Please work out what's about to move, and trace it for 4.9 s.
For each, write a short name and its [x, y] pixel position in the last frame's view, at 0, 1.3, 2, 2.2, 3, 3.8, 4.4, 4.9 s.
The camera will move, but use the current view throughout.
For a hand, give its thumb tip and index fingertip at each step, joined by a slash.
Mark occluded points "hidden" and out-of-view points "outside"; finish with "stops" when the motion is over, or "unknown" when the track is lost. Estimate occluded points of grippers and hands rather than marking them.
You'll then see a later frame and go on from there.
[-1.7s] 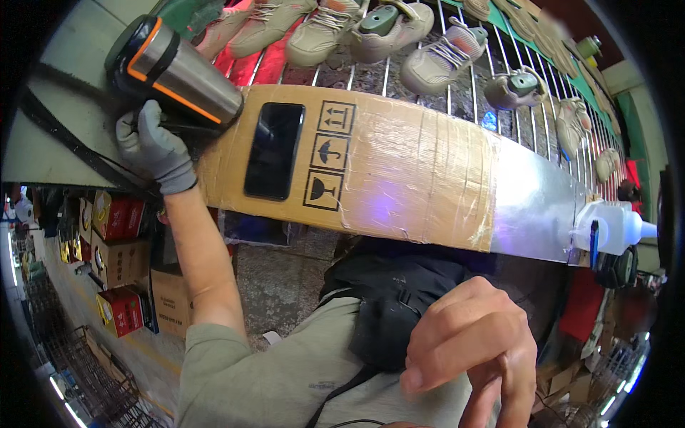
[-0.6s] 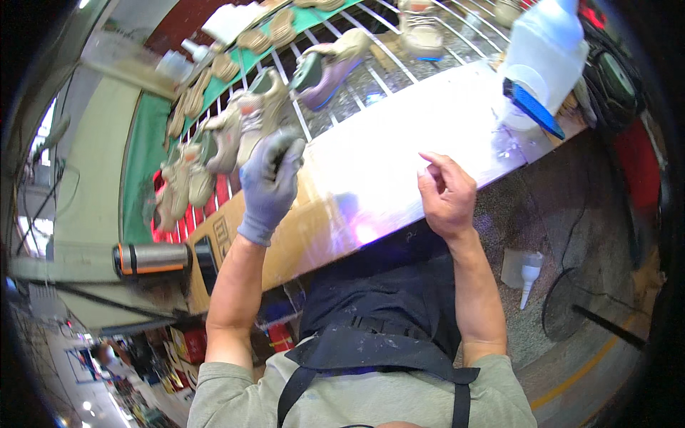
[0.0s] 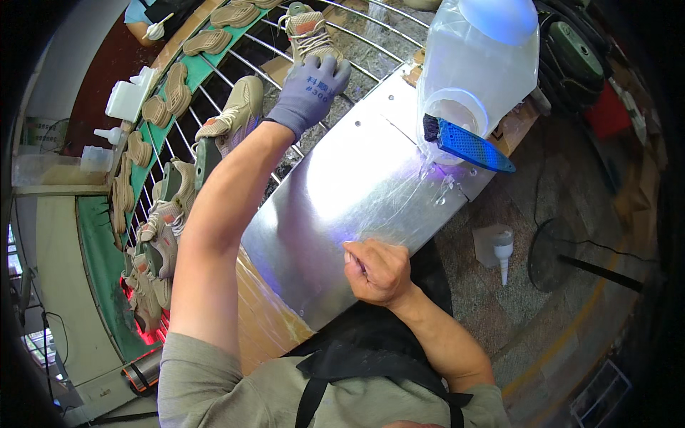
beige mesh sneaker on a last: [309, 41] [187, 314] [215, 238] [253, 278] [273, 290] [291, 278] [296, 281] [297, 284]
blue-handled glue brush: [468, 144] [461, 133] [522, 153] [516, 146] [474, 109] [386, 278] [380, 249] [313, 309]
left hand: [327, 90]/[346, 62] [209, 373]/[188, 263] [290, 277]/[271, 253] [307, 296]/[257, 231] [298, 298]/[257, 282] [261, 298]/[249, 270] [266, 311]/[253, 266] [263, 312]/[251, 268]
right hand: [352, 254]/[349, 246] [485, 124]/[480, 130] [548, 151]/[538, 139] [522, 138]/[521, 131] [481, 102]/[489, 105] [417, 257]/[415, 247] [402, 235]/[408, 228] [365, 290]/[367, 281]

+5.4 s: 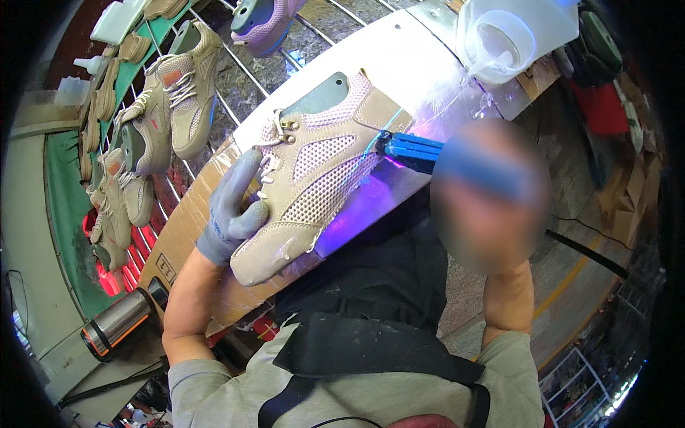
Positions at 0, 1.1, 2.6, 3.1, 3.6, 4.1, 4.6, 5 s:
beige mesh sneaker on a last: [319, 177] [304, 179] [351, 58] [321, 72] [313, 170] [308, 191] [295, 140] hidden
blue-handled glue brush: [428, 154] [395, 203] [549, 155] [546, 53] [452, 92] [431, 116] [493, 154] [449, 124]
left hand: [260, 205]/[252, 157] [279, 205]/[254, 169] [334, 157]/[382, 43] [310, 114]/[309, 38] [272, 171]/[301, 168] [268, 155]/[307, 130] [244, 141]/[282, 89] unknown
right hand: [438, 172]/[449, 159] [396, 224]/[404, 213] [554, 208]/[537, 188] [581, 86]/[554, 61] [487, 104]/[463, 95] [458, 127]/[440, 114] [515, 159]/[492, 149] [464, 125]/[447, 122]

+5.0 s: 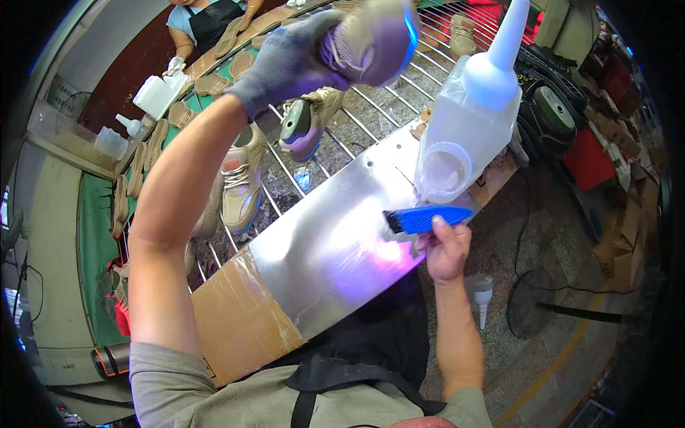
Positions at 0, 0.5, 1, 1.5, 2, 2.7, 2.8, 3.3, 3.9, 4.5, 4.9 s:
beige mesh sneaker on a last: [369, 43] [387, 77] [410, 81] [409, 68] stops
beige mesh sneaker on a last: [308, 123] [308, 123] [308, 123] [316, 113] [301, 137] [256, 245] [252, 238] [241, 245] [297, 292] [287, 284] [286, 290]
blue-handled glue brush: [428, 218] [416, 230] [422, 244] [433, 229] [439, 214] [470, 196] [477, 196] [485, 195] [461, 163] [471, 176] [391, 255]
left hand: [343, 82]/[355, 28] [380, 57]/[404, 57] [408, 65]/[425, 63] [343, 90]/[321, 75] [304, 124]/[293, 113] [231, 230]/[250, 217] [198, 234]/[223, 213] [196, 251]/[202, 214] [312, 301]/[286, 252] [266, 306]/[253, 297] [251, 310]/[247, 291]
right hand: [438, 218]/[427, 217] [419, 232]/[414, 235] [424, 243]/[420, 244] [431, 232]/[430, 222] [445, 213]/[438, 214] [488, 202]/[470, 200] [494, 203]/[477, 201] [495, 202]/[485, 196] [457, 167]/[463, 159] [488, 178]/[480, 175] [402, 254]/[395, 251]

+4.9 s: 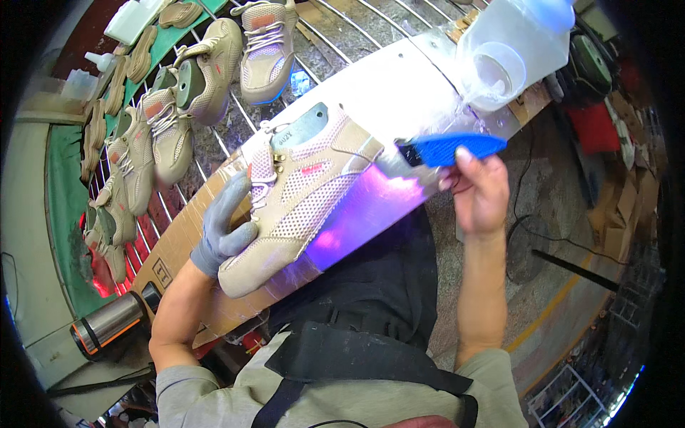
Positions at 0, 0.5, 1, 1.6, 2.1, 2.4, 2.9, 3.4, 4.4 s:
beige mesh sneaker on a last: [300, 199] [300, 204] [298, 206] [292, 207] [292, 209] [292, 211] [282, 198] [291, 199] [295, 203]
blue-handled glue brush: [452, 150] [419, 147] [398, 189] [407, 161] [396, 207] [390, 227] [384, 192] [399, 223] [355, 293]
left hand: [257, 227]/[253, 199] [263, 235]/[261, 214] [260, 237]/[258, 223] [256, 237]/[248, 193] [255, 238]/[252, 224] [255, 237]/[250, 227] [270, 226]/[255, 213] [244, 220]/[233, 172] [250, 230]/[232, 179]
right hand: [467, 150]/[456, 146] [440, 141]/[440, 129] [407, 202]/[415, 190] [420, 172]/[426, 165] [390, 213]/[397, 196] [380, 229]/[384, 214] [376, 210]/[377, 197] [388, 238]/[394, 221] [344, 303]/[351, 288]

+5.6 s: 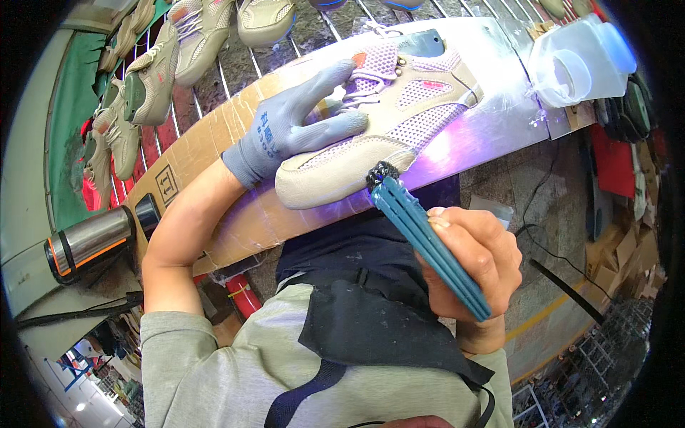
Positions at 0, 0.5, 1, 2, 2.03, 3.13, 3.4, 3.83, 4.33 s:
beige mesh sneaker on a last: [380, 123] [383, 119] [374, 101] [395, 110] [396, 110] [397, 105] [415, 105] [459, 84] [503, 78]
blue-handled glue brush: [428, 241] [500, 164] [597, 88] [533, 137] [525, 142] [498, 223] [476, 274] [572, 290] [570, 300]
left hand: [337, 129]/[367, 119] [332, 131]/[359, 114] [354, 126]/[354, 65] [367, 136]/[404, 63] [368, 137]/[408, 63] [373, 130]/[422, 40] [397, 128]/[450, 24] [420, 122]/[480, 10] [444, 102]/[500, 33]
right hand: [424, 244]/[439, 218] [499, 176]/[501, 164] [593, 88]/[593, 90] [566, 154]/[555, 138] [561, 161]/[551, 143] [491, 247]/[531, 222] [485, 301]/[523, 288] [537, 298]/[601, 275] [572, 291]/[610, 295]

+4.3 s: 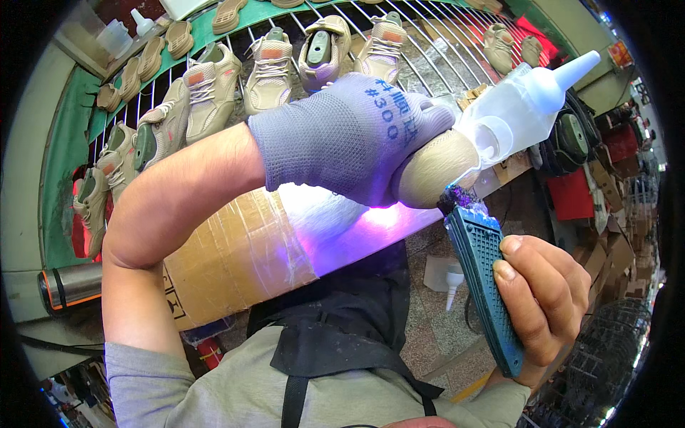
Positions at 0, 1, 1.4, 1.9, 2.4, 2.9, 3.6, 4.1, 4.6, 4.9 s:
beige mesh sneaker on a last: [437, 166] [289, 77] [308, 124] [339, 173] [340, 201] [335, 209] [332, 217] [325, 218] [322, 212] [317, 206]
blue-handled glue brush: [484, 278] [520, 159] [508, 145] [509, 150] [488, 181] [464, 186] [427, 239] [405, 252] [451, 203] [403, 221]
left hand: [400, 186]/[437, 136] [310, 95]/[298, 71] [245, 142]/[265, 93] [312, 149]/[335, 134] [292, 191]/[332, 165] [286, 211]/[327, 177] [285, 210]/[329, 175] [293, 208]/[331, 174] [303, 188]/[332, 166] [301, 172]/[327, 157]
right hand: [489, 277]/[502, 265] [521, 161]/[518, 158] [506, 149]/[507, 150] [509, 149]/[505, 154] [496, 185]/[486, 178] [467, 199]/[476, 189] [432, 253]/[441, 231] [410, 258]/[416, 240] [445, 211]/[453, 197] [397, 232]/[407, 214]

